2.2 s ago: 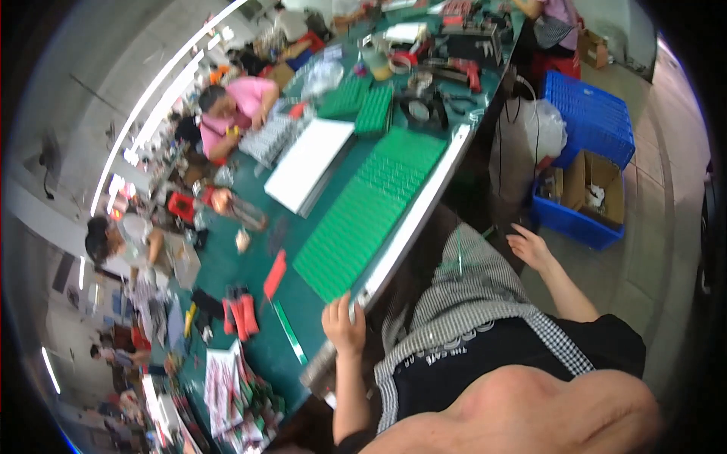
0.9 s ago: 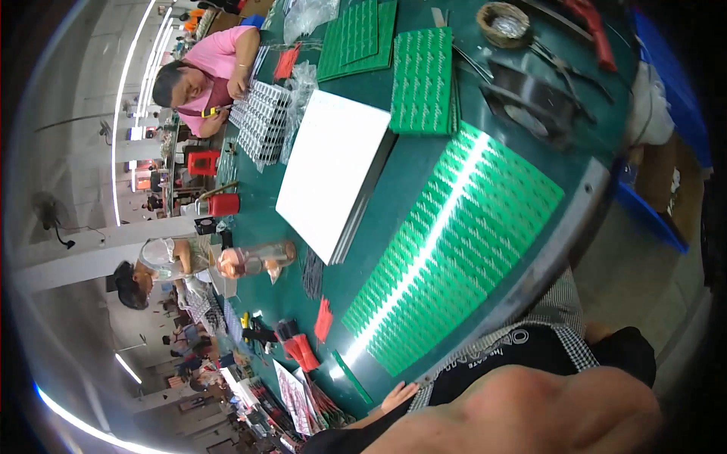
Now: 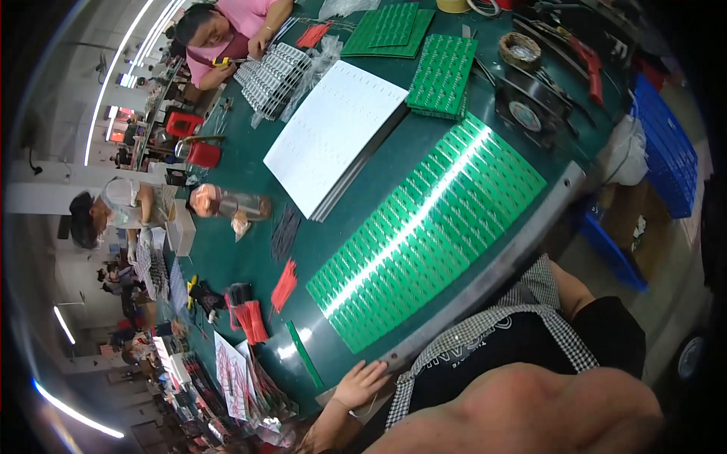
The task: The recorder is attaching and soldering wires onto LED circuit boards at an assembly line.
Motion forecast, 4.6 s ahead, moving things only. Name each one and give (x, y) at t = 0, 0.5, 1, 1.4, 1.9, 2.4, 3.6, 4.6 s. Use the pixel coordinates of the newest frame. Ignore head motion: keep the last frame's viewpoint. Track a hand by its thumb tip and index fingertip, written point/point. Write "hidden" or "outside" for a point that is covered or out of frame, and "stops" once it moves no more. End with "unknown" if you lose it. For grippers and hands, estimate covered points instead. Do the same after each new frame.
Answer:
red soldering gun: (586, 61) (586, 61) (586, 61) (586, 61) (586, 61) (586, 61) (595, 55) (651, 171)
left hand: (378, 386)/(387, 377) outside outside (405, 404)/(413, 390) (472, 300)/(487, 288) (462, 314)/(478, 301) (478, 318)/(483, 295) (414, 290)/(416, 277)
right hand: (523, 214)/(522, 217) (548, 233)/(547, 236) (529, 246)/(532, 246) (473, 282)/(471, 280) (484, 291)/(483, 292) (575, 234)/(573, 240) (579, 47)/(580, 47) (657, 153)/(650, 135)

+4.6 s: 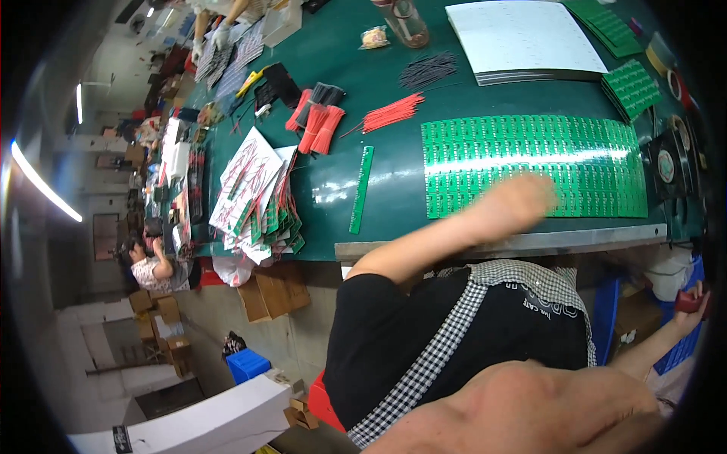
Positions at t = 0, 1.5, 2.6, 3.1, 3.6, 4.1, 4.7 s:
red soldering gun: (689, 301) (671, 265) (668, 230) (665, 240) (661, 244) (655, 240) (657, 250)
stack of small green circuit boards: (630, 89) (630, 89) (630, 89) (630, 89) (634, 81) (608, 72) (631, 84)
pile of loose red wires: (392, 113) (412, 113) (387, 119) stops
left hand: (528, 205)/(541, 195) (394, 128)/(402, 102) (442, 180)/(430, 158) (435, 165)/(426, 141) (633, 124)/(636, 87) (623, 76)/(599, 53) (629, 75)/(620, 71)

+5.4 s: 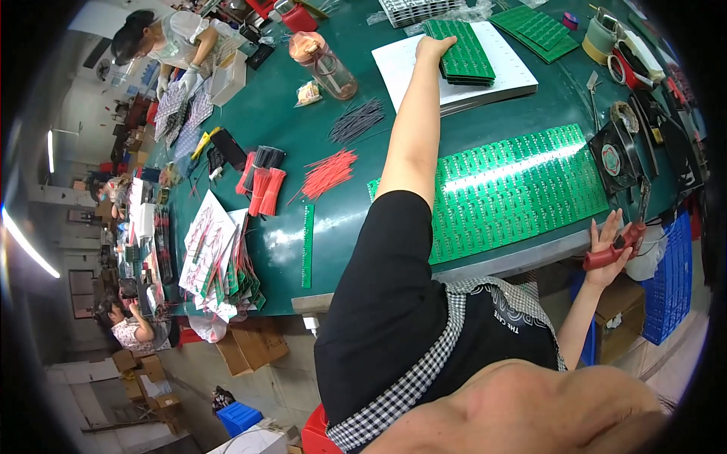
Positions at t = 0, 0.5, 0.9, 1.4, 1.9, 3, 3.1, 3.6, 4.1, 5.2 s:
stack of small green circuit boards: (460, 51) (470, 65) stops
narrow green circuit board strip: (308, 245) (308, 245) (308, 245) (308, 245) (308, 245) (315, 241) (318, 242) (412, 86) (433, 76) (433, 76)
pile of loose red wires: (329, 174) (329, 174) (340, 170) (332, 173) (338, 172) (356, 168) (356, 168) (356, 168) (356, 168) (331, 169)
left hand: (456, 40)/(441, 43) (350, 145)/(344, 128) (348, 164)/(344, 158) (336, 145)/(338, 140) (330, 150)/(333, 146) (323, 236)/(305, 221) (320, 234)/(307, 221) (411, 76)/(400, 78) (381, 104)/(378, 96) (344, 168)/(340, 156)

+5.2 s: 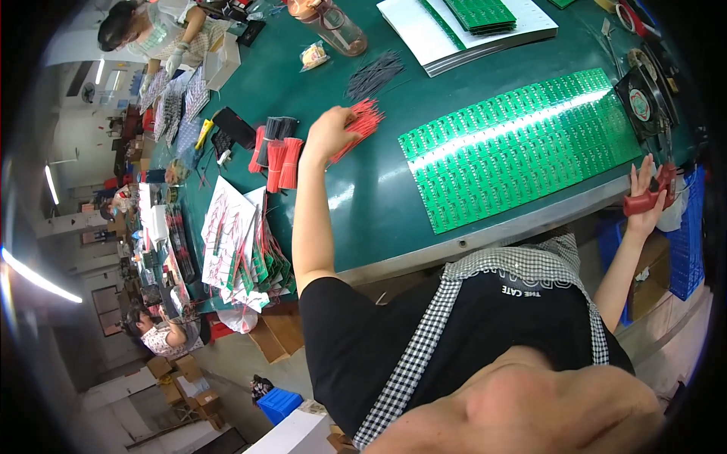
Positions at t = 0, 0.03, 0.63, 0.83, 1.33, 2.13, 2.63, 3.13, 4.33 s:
pile of loose red wires: (358, 124) (358, 123) (356, 128) (362, 132) (363, 128) (330, 132) (345, 119) (298, 143) (325, 136)
left hand: (360, 130)/(354, 119) (360, 131)/(354, 120) (362, 137)/(346, 113) (362, 142)/(354, 126) (352, 137)/(351, 132) (345, 130)/(344, 122) (357, 116)/(350, 116) (292, 120)/(302, 113) (322, 111)/(337, 125)

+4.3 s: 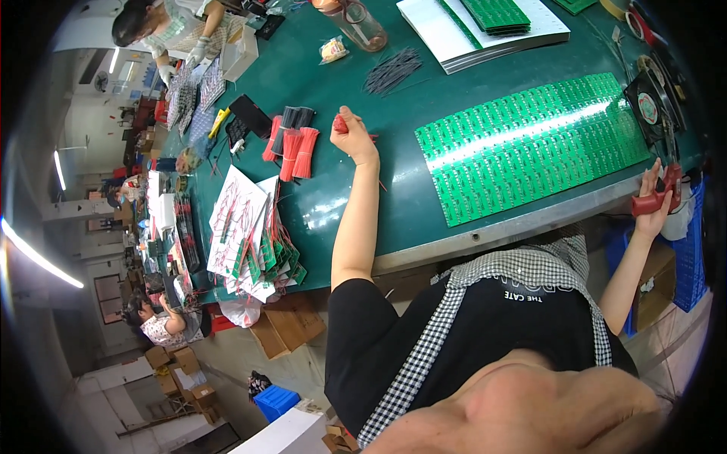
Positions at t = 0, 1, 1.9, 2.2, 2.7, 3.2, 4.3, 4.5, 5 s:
red soldering gun: hidden (669, 189) (670, 198) (666, 202) (671, 207) (535, 209) (499, 154) (500, 158) (503, 163)
pile of loose red wires: (343, 126) (376, 118) stops
small bunch of red wires: hidden hidden hidden hidden (402, 149) (485, 235) (397, 151) stops
left hand: (340, 105)/(354, 119) (368, 165)/(355, 172) (373, 122)/(370, 121) (365, 117)/(368, 111) (401, 138)/(404, 131) (506, 225)/(512, 231) (417, 151)/(419, 141) stops

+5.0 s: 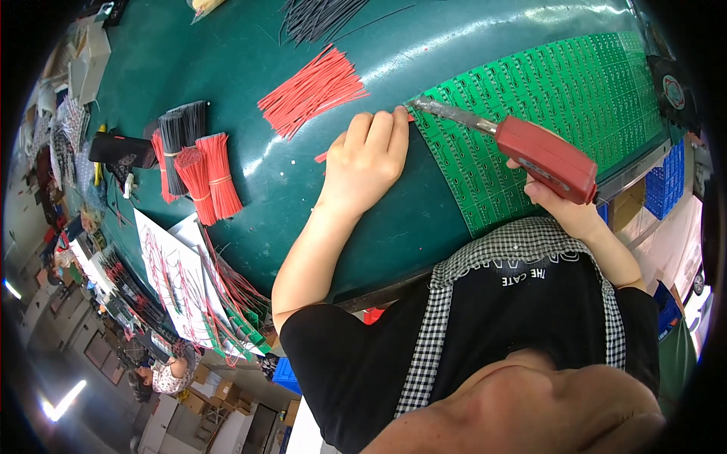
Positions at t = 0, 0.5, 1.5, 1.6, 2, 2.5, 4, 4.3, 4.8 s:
red soldering gun: (534, 151) (531, 155) (541, 152) (542, 150) (555, 151) (559, 150) (567, 147) stops
small bunch of red wires: (363, 137) (364, 140) (368, 144) (368, 143) (369, 143) (371, 141) (384, 130) (402, 119) (402, 122)
left hand: (387, 131)/(397, 112) (390, 131)/(396, 114) (393, 135)/(401, 116) (391, 135)/(402, 115) (395, 134)/(399, 116) (400, 133)/(404, 114) (420, 126)/(424, 109) (433, 120)/(442, 98) (432, 123)/(446, 101)
right hand: (522, 191)/(520, 135) (522, 194)/(519, 138) (534, 196)/(531, 136) (534, 196)/(532, 135) (544, 191)/(547, 132) (549, 188)/(549, 144) (560, 187)/(559, 149) (566, 186)/(564, 153) (560, 188)/(562, 158)

